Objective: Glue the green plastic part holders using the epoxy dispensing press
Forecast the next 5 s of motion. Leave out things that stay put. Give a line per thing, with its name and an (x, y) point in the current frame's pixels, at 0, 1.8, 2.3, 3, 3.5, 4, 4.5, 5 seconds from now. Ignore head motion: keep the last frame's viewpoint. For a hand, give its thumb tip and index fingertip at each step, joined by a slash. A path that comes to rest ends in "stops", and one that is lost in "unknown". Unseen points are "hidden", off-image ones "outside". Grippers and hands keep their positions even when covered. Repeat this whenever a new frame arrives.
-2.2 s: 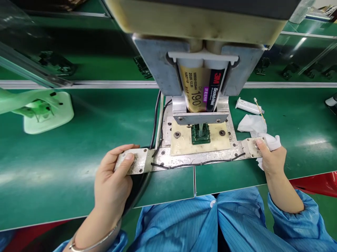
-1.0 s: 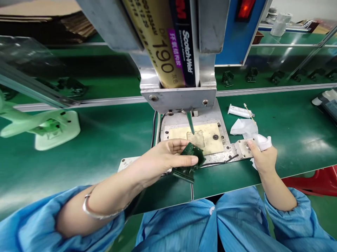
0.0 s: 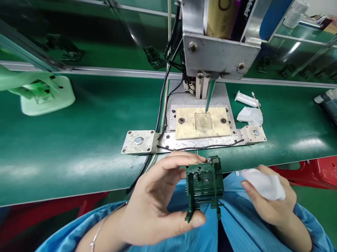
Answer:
green plastic part holder: (204, 183) hidden (130, 56) stops
green plastic part holder: (65, 49) (65, 49) (64, 43) (132, 113) (202, 116) stops
white wiping cloth: (263, 183) hidden hidden (267, 149) (267, 148) (266, 137) (259, 136) (260, 136)

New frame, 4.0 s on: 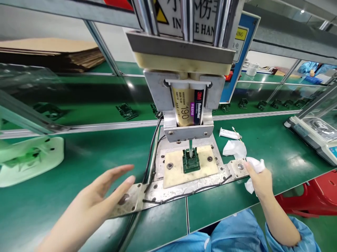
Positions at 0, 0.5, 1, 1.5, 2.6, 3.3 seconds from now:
left hand: (140, 177)/(135, 168) (128, 188)/(131, 183) (130, 187)/(131, 183) (130, 187)/(130, 184) stops

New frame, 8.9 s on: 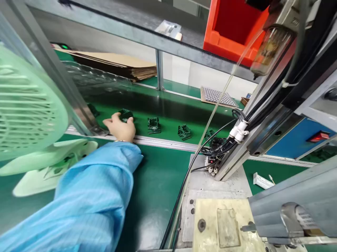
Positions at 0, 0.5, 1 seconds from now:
green plastic part holder: (125, 116) (132, 141) (130, 186)
left hand: (133, 117)/(120, 113) (142, 138)/(132, 142) (137, 194)/(129, 195)

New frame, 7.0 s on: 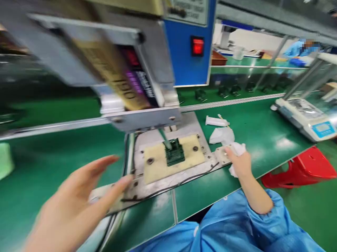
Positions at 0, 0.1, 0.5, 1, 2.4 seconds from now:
green plastic part holder: (174, 152) (174, 152) (174, 158) (173, 194) (151, 246)
white wiping cloth: (237, 152) (238, 152) (239, 152) (239, 152) (245, 202)
right hand: (225, 148)/(225, 146) (226, 148)/(227, 146) (226, 148)/(228, 146) (227, 146)/(230, 145) (227, 197)/(233, 194)

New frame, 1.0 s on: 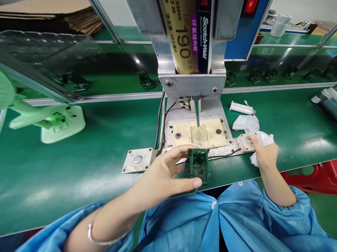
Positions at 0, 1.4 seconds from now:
green plastic part holder: (198, 165) (187, 199)
white wiping cloth: (263, 142) (269, 188)
left hand: (203, 180)/(200, 154) (182, 226)/(183, 163)
right hand: (250, 134)/(252, 134) (248, 180)/(256, 179)

